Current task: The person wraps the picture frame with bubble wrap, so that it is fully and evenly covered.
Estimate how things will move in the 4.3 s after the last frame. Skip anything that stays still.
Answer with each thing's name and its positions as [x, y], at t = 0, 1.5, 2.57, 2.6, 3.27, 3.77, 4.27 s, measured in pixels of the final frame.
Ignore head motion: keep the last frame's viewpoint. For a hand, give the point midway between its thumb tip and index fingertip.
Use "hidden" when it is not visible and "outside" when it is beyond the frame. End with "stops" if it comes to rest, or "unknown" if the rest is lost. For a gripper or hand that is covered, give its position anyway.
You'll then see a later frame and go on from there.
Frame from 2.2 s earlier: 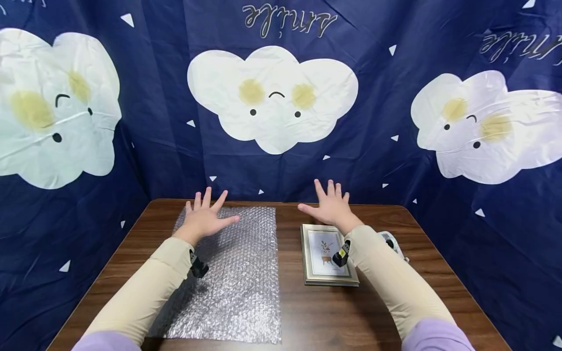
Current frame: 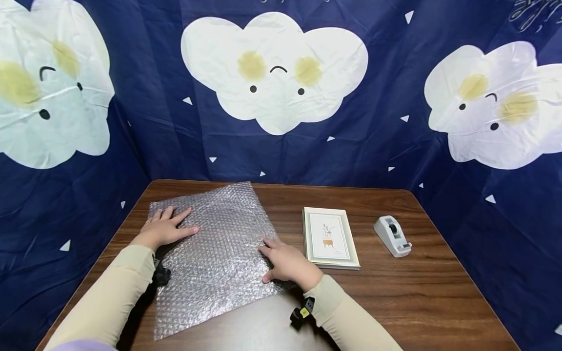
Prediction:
left hand: [183, 219] [162, 239] [191, 231] [196, 229] [291, 244] [303, 250] [303, 253]
right hand: [253, 265] [266, 240] [284, 224] [287, 223] [341, 234] [338, 251] [338, 251]

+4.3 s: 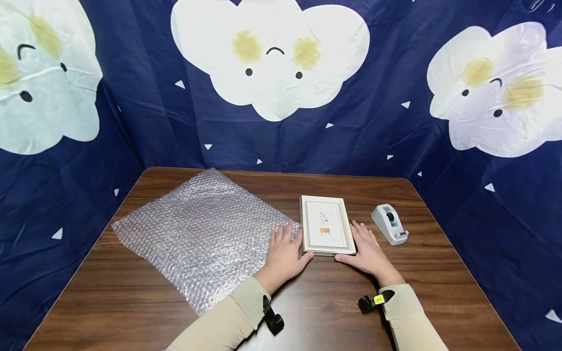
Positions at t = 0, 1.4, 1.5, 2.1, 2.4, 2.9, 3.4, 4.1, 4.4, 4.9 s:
white picture frame: [327, 224] [331, 226] [331, 225] [334, 228] [332, 225] [323, 213] [297, 207] [257, 209] [243, 210] [222, 215]
left hand: [300, 242] [304, 243] [305, 242] [310, 243] [308, 239] [296, 227] [272, 221] [232, 226] [216, 227] [194, 232]
right hand: [335, 240] [339, 244] [340, 244] [342, 248] [342, 244] [331, 233] [305, 225] [266, 226] [251, 227] [232, 231]

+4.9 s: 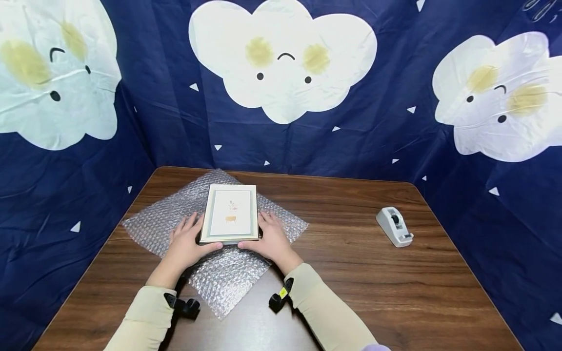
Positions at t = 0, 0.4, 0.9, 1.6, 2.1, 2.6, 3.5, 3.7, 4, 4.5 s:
clear bubble wrap sheet: [217, 230] [217, 230] [217, 230] [217, 230] [223, 232] [250, 232] [278, 233] stops
white picture frame: [231, 212] [222, 213] [215, 215] [213, 220] [220, 220] [247, 220] [278, 223] stops
left hand: [204, 229] [194, 231] [187, 233] [185, 238] [192, 238] [220, 237] [252, 240] [252, 240] [252, 240] [247, 219]
right hand: [240, 227] [232, 229] [225, 230] [224, 234] unknown

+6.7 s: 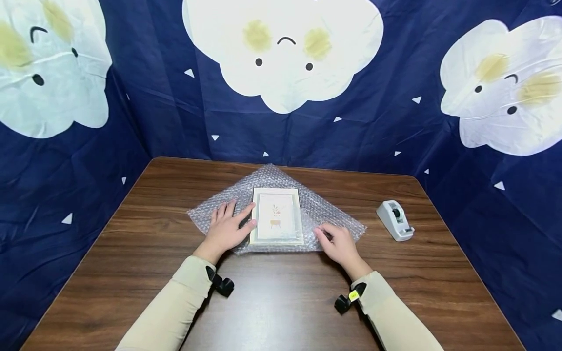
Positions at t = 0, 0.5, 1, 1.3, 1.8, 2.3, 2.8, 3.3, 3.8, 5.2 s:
right hand: [309, 233] [308, 233] [307, 232] [307, 232] [304, 230] [290, 219] [288, 220] [288, 226] [287, 232] [275, 177]

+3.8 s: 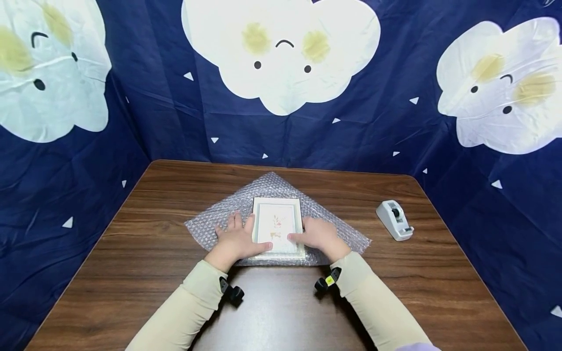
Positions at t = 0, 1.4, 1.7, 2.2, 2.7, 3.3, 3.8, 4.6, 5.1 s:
right hand: [288, 233] [275, 179] [270, 177] [269, 186] [267, 202] [267, 216] [267, 220] [271, 228] [271, 228]

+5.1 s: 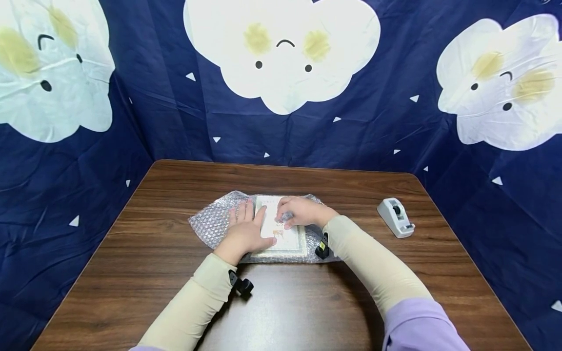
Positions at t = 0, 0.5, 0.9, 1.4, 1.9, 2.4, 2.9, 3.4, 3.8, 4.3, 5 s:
right hand: [273, 226] [274, 226] [273, 225] [286, 215] [314, 230] [328, 241] [351, 244] [354, 245] [350, 236] [344, 225] [321, 211]

